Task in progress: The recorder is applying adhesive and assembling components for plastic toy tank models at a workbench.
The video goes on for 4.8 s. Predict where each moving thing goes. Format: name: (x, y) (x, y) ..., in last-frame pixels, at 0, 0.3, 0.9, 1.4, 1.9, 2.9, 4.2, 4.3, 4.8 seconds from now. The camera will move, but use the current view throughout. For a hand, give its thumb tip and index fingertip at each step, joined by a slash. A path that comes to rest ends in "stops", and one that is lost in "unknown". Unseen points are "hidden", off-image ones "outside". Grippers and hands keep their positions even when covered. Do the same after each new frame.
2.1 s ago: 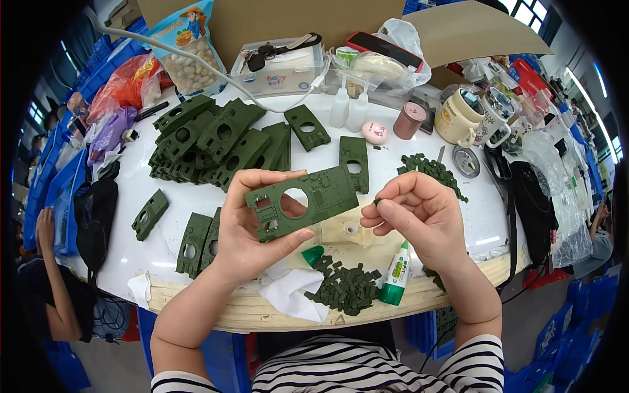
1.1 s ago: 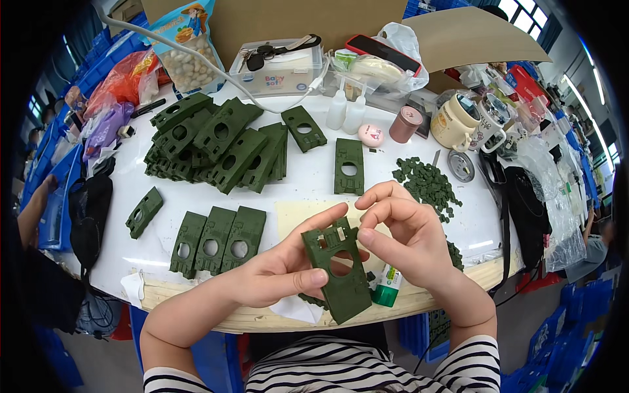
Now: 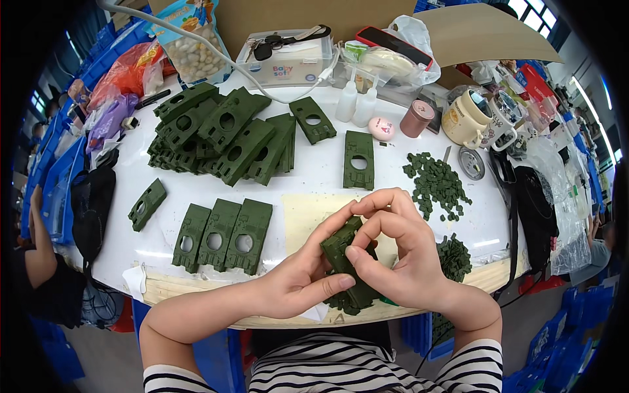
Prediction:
green toy tank hull: (348, 263) (347, 262) (350, 269) (329, 298) (314, 247) (307, 216) (302, 207) (305, 209) (308, 212)
right hand: (354, 254)/(364, 253) (352, 255)/(364, 253) (360, 249)/(370, 241) (364, 305)/(338, 239) (357, 266)/(371, 200) (434, 234)/(447, 232) (367, 237)/(371, 228) (368, 242)/(372, 233) (361, 251)/(365, 242)

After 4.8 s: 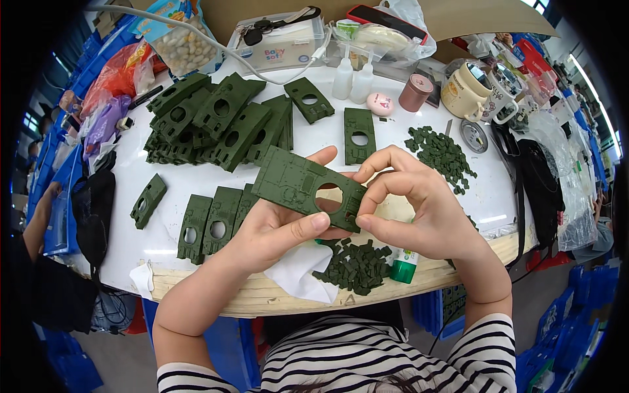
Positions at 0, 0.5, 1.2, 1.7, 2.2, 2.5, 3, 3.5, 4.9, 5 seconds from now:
green toy tank hull: (310, 191) (311, 193) (295, 178) (282, 155) (147, 223) (168, 227) stops
green toy tank hull: (148, 200) (148, 200) (148, 200) (148, 200) (148, 200) (148, 200) (148, 198) (137, 176) (323, 182) (324, 183)
left hand: (334, 217)/(328, 152) (336, 221)/(330, 155) (312, 196)/(316, 138) (273, 156)/(303, 139) (146, 226)/(151, 213) (163, 228)/(160, 215) (144, 216)/(131, 200) (136, 205)/(124, 175) (319, 223)/(300, 160) (319, 224)/(299, 161)
right hand: (367, 227)/(371, 218) (365, 226)/(375, 217) (357, 231)/(349, 202) (376, 202)/(375, 185) (382, 186)/(384, 183) (378, 183)/(382, 182) (400, 154)/(404, 150) (423, 144)/(423, 139) (404, 148)/(390, 136) (403, 150)/(389, 139)

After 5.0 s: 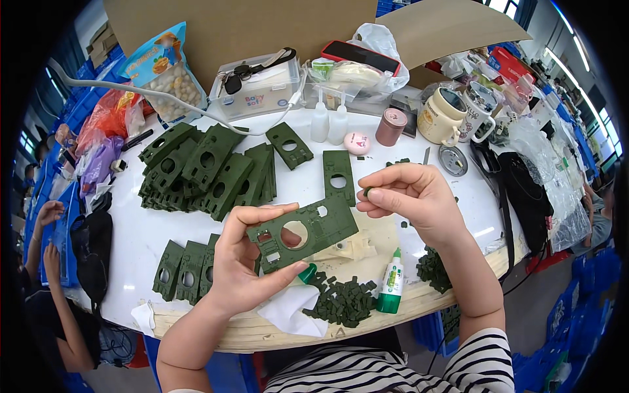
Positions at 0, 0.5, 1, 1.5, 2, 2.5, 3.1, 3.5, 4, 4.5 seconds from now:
green toy tank hull: (303, 232) (305, 234) (307, 236) (314, 245) (315, 250) (316, 250) (317, 251) (316, 253) (316, 243) (288, 225)
small round green plastic cover: (368, 193) (364, 197) (356, 214) (352, 226) (345, 233) (343, 231) (341, 228) (340, 228) hidden hidden
right hand: (375, 194)/(363, 184) (373, 201)/(357, 186) (367, 218)/(359, 205) (363, 232)/(356, 220) (355, 239)/(354, 233) (353, 239)/(354, 231) (350, 235)/(355, 231) (350, 236)/(358, 230) (358, 223)/(367, 220) (355, 293)/(350, 288)

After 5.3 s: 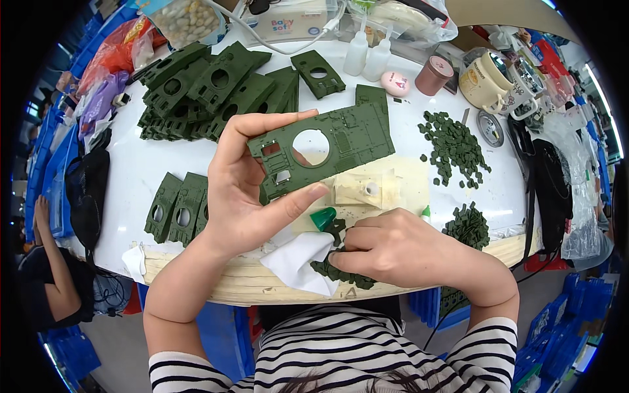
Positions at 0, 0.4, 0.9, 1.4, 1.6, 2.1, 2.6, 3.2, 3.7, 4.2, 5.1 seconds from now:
green toy tank hull: (321, 146) (320, 143) (312, 158) (363, 221) (360, 225) (359, 226) (359, 226) (357, 235) (308, 261) (310, 199) (305, 180)
small green plastic hatch piece: hidden (378, 208) (417, 147) (375, 195) (357, 211) (350, 212) (349, 212) hidden hidden hidden hidden
left hand: (319, 191)/(293, 120) (319, 188)/(281, 115) (275, 176)/(274, 98) (346, 237)/(348, 148) (352, 244)/(354, 158) (354, 243)/(365, 163) (355, 244)/(364, 162) (349, 245)/(364, 161) (319, 223)/(361, 201) (337, 246)/(328, 143) (329, 219)/(333, 139)
right hand: (363, 263)/(347, 257) (388, 212)/(378, 200) (428, 156)/(418, 147) (385, 204)/(386, 195) (369, 224)/(372, 214) (360, 225)/(369, 215) (359, 224)/(371, 214) (373, 216)/(383, 205) (361, 261)/(340, 193) (358, 234)/(375, 157) (456, 212)/(463, 209)

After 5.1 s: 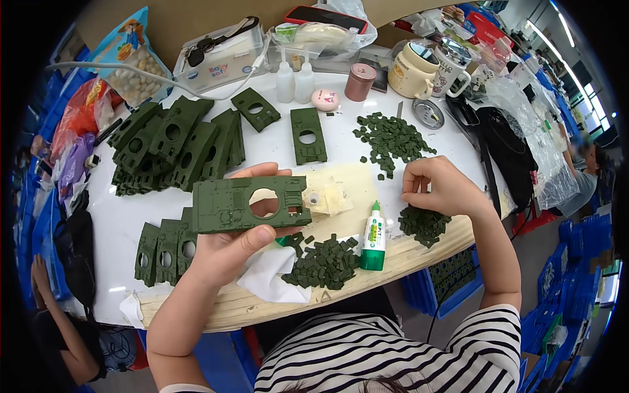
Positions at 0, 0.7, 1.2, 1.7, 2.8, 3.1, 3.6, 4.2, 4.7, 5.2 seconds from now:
green toy tank hull: (251, 203) (243, 190) (246, 192) hidden (252, 196) (244, 192) (239, 193) (244, 184) (183, 197) (127, 252)
small green plastic hatch piece: hidden (309, 189) (297, 198) (295, 202) (294, 204) hidden hidden hidden hidden hidden
left hand: (273, 229)/(269, 164) (268, 212)/(258, 154) (270, 212)/(263, 156) unknown
right hand: (408, 200)/(414, 194) (320, 194)/(310, 181) (311, 203)/(315, 195) (310, 206)/(313, 200) (309, 205)/(317, 196) (309, 209)/(301, 199) (312, 213)/(296, 197) (318, 195)/(303, 185) (331, 154)/(320, 146) (325, 161)/(314, 157)

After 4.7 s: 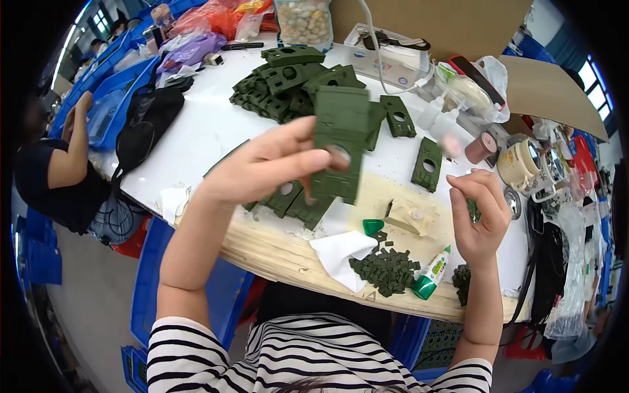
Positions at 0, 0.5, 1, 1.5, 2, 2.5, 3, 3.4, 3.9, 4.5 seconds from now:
green toy tank hull: (228, 157) (228, 157) (228, 157) (244, 161) (159, 187) (181, 264) (193, 239) (198, 238) (203, 243) hidden
green toy tank hull: (339, 144) (203, 153) (224, 150) (226, 150) (141, 176) (169, 260) (181, 234) (187, 233) (192, 238) hidden
green toy tank hull: (259, 177) (259, 177) (259, 177) (262, 178) (183, 202) (194, 265) (204, 243) (212, 243) (215, 250) hidden
green toy tank hull: (282, 196) (282, 196) (282, 196) (282, 196) (293, 190) (256, 201) (213, 255) (223, 249) (227, 258) hidden
green toy tank hull: (311, 207) (311, 207) (311, 207) (311, 207) (328, 192) (290, 203) (234, 255) (242, 249) (239, 268) hidden
left hand: (325, 156)/(347, 130) (196, 155)/(197, 148) (235, 164)/(218, 160) (244, 177)/(222, 180) (167, 206)/(149, 206) (188, 271)/(177, 277) (200, 245)/(189, 244) (210, 242)/(198, 242) (207, 249)/(195, 241) (334, 95)/(324, 78)
right hand: (454, 190)/(454, 181) (449, 193)/(447, 185) (446, 196)/(447, 189) (433, 204)/(434, 199) (298, 235)/(302, 206) (269, 238)/(270, 222) (222, 270)/(221, 264) (231, 260)/(232, 258) (233, 311)/(235, 298) (332, 346)/(333, 326)

